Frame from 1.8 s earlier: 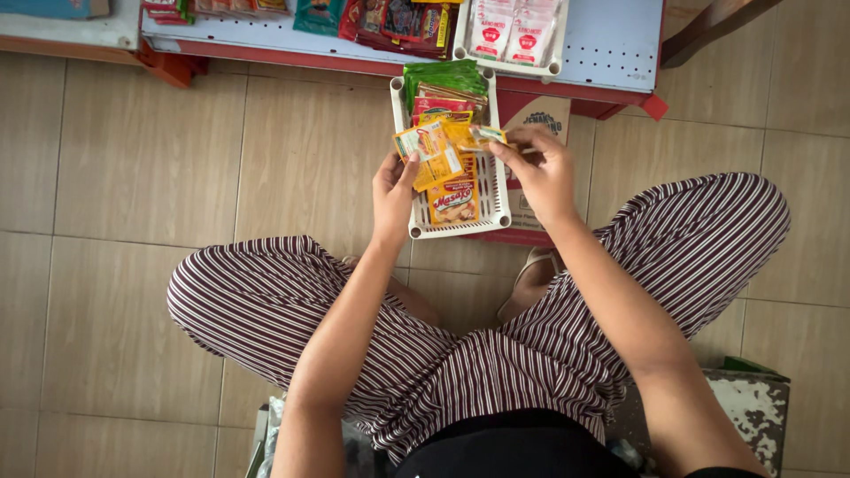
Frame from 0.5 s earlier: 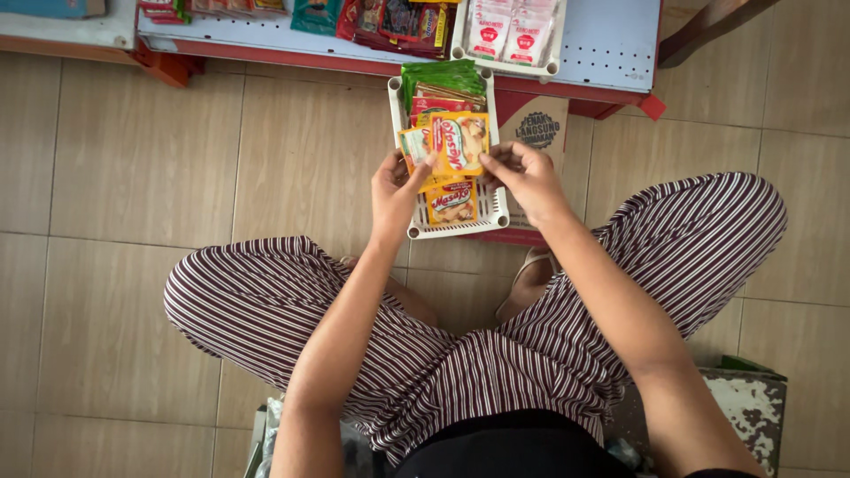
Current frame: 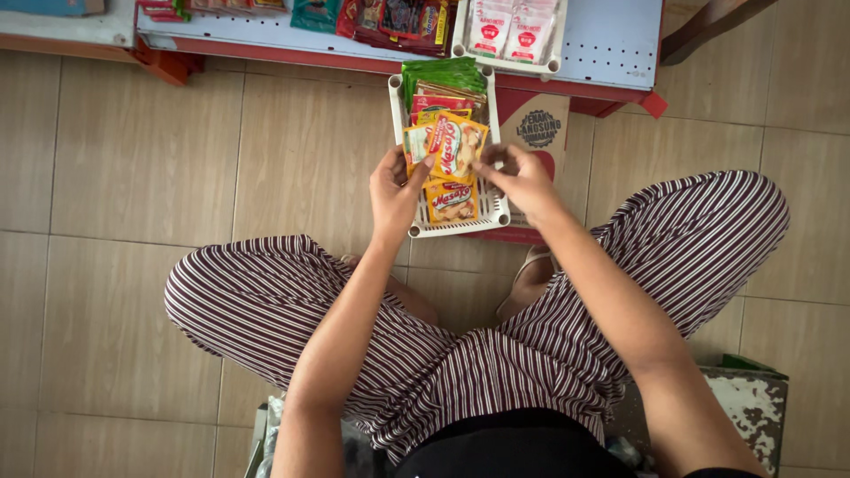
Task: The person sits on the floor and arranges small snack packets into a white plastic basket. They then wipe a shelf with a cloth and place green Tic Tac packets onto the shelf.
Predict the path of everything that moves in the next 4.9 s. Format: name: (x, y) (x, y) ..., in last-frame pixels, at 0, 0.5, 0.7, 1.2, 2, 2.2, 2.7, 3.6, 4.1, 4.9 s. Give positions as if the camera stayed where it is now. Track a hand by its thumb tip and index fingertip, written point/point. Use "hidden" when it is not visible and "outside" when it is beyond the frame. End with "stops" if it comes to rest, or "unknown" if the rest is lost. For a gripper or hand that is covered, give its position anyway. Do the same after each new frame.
yellow Masako seasoning packet: (456, 149) (468, 160) (467, 161) (450, 199) stops
yellow Masako seasoning packet: (417, 149) (436, 158) (432, 151) (386, 136) (393, 139) (396, 141) (447, 162) (462, 140) (440, 144) (472, 139)
left hand: (430, 160)/(421, 145) (442, 169)/(436, 155) (434, 164)/(430, 155) (380, 140)/(381, 138) (387, 140)/(389, 140) (389, 140)/(391, 142) (437, 163)/(436, 149) (427, 156)/(445, 161) (436, 165)/(434, 152) (443, 172)/(435, 166)
right hand: (476, 168)/(481, 157) (480, 162)/(487, 137) (479, 165)/(487, 142) (460, 205)/(469, 183) (464, 211)/(478, 193) (471, 197)/(493, 184) (467, 178)/(468, 168) (488, 162)/(493, 144) (482, 155)/(490, 126) (491, 155)/(491, 145)

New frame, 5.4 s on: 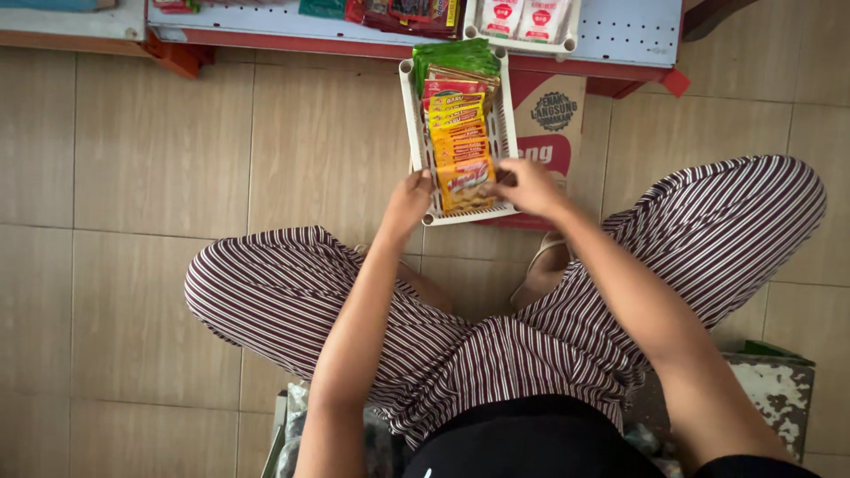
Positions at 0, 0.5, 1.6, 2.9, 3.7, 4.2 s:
yellow Masako seasoning packet: (467, 185) (467, 186) (469, 183) (465, 197) (465, 197) (565, 151)
white plastic basket of yellow and green packets: (460, 137) (460, 137) (460, 137) (460, 137) (459, 155) (561, 81)
left hand: (429, 170)/(434, 177) (450, 200)/(448, 177) (465, 194)/(437, 155) (411, 155)/(400, 118) (412, 174)/(401, 157) (492, 107)/(484, 82)
right hand: (483, 191)/(491, 177) (481, 197)/(491, 171) (473, 194)/(493, 136) (514, 123)/(533, 89) (504, 179)/(514, 154) (616, 109)/(620, 75)

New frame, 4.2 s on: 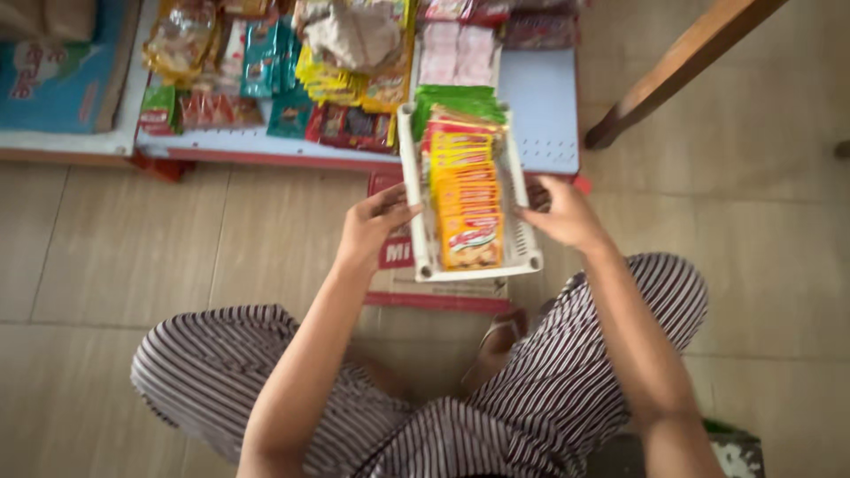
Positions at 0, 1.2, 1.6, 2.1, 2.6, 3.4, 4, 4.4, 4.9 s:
yellow Masako seasoning packet: (473, 246) (542, 154) (539, 146) stops
white plastic basket of yellow and green packets: (467, 190) (547, 115) (544, 104) stops
Mi Goreng cardboard box: (409, 250) (409, 250) (409, 250) (431, 223) (424, 240) (402, 249) (373, 226) (242, 216) outside
left hand: (413, 210)/(408, 190) (505, 117)/(508, 107) (516, 127)/(521, 110) (361, 230)/(366, 211) (349, 255)/(352, 230) (300, 229)/(308, 213) (288, 226)/(279, 214) (315, 252)/(287, 224) outside
right hand: (516, 210)/(517, 184) (583, 133)/(594, 121) (576, 128)/(585, 114) (509, 193)/(513, 168) (481, 248)/(498, 204) (550, 176)/(523, 171) (474, 223)/(488, 191) (377, 203)/(373, 198) outside

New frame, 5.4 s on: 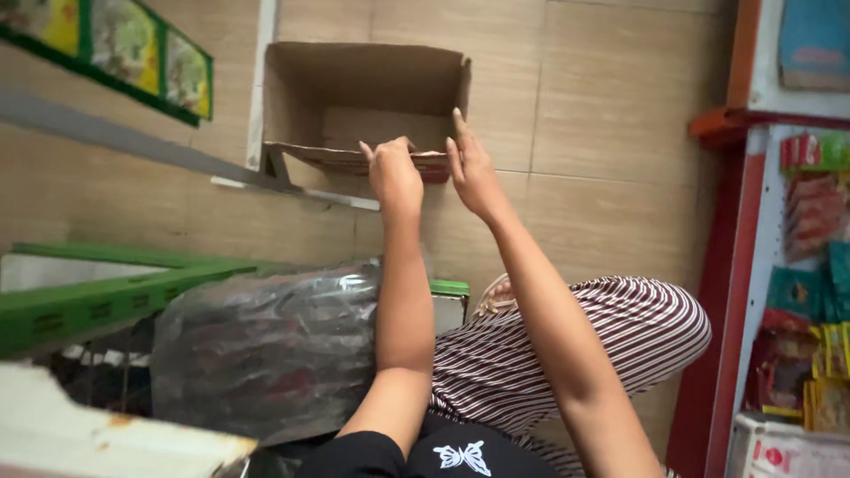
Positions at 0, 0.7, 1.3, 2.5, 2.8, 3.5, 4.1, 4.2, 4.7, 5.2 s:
Mi Goreng cardboard box: (367, 109) (372, 127) stops
beige checked cloth: outside outside outside (835, 294) outside hidden hidden hidden hidden hidden
left hand: (403, 148)/(412, 146) (717, 214)/(761, 158) (740, 335)/(794, 305) (803, 271)/(806, 244) (800, 216)/(788, 206) unknown
right hand: (449, 142)/(456, 110) (703, 195)/(767, 165) outside outside outside unknown

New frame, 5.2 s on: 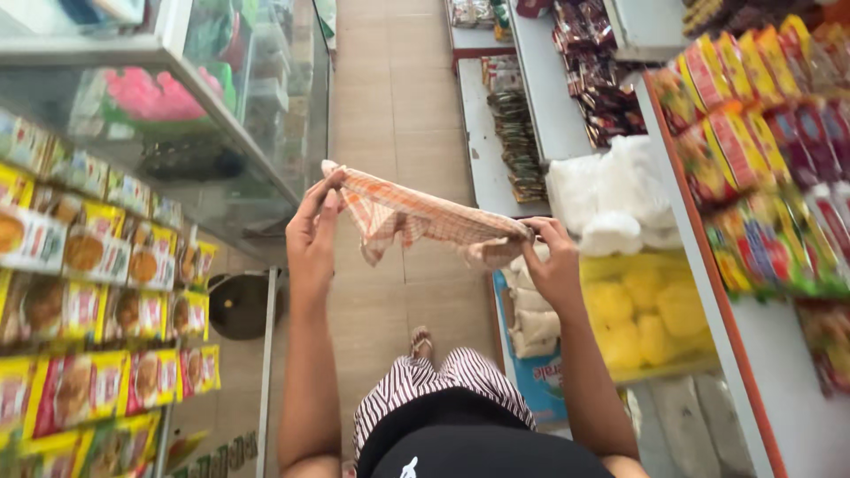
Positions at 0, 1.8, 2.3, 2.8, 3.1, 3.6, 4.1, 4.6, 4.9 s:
beige checked cloth: (425, 219) outside outside outside outside outside outside outside outside
left hand: (334, 198)/(339, 175) outside outside outside outside outside outside outside outside
right hand: (525, 241)/(525, 223) outside outside outside outside outside outside outside outside

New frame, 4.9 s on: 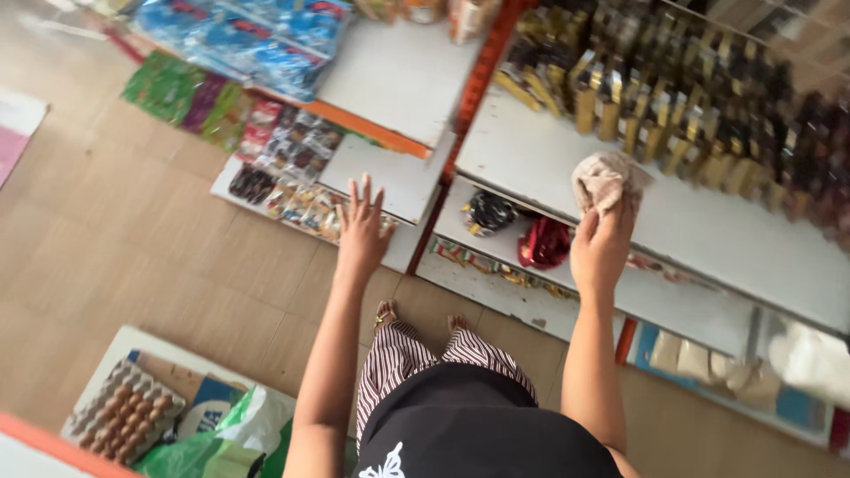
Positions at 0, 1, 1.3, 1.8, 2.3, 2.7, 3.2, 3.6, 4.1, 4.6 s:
beige checked cloth: (607, 182) (390, 80) (361, 53) (377, 78) (633, 211) (530, 169) (252, 206) (101, 266) outside outside
left hand: (395, 223)/(379, 183) (266, 165)/(246, 136) (270, 151)/(260, 123) (292, 160)/(284, 129) (347, 176)/(340, 135) (334, 191)/(318, 149) (168, 244)/(139, 216) (94, 291)/(70, 271) outside outside
right hand: (584, 207)/(602, 182) (394, 104)/(391, 86) (360, 84)/(358, 53) (383, 110)/(380, 99) (615, 241)/(624, 220) (523, 199)/(531, 176) (270, 228)/(268, 208) (131, 278)/(113, 254) outside outside

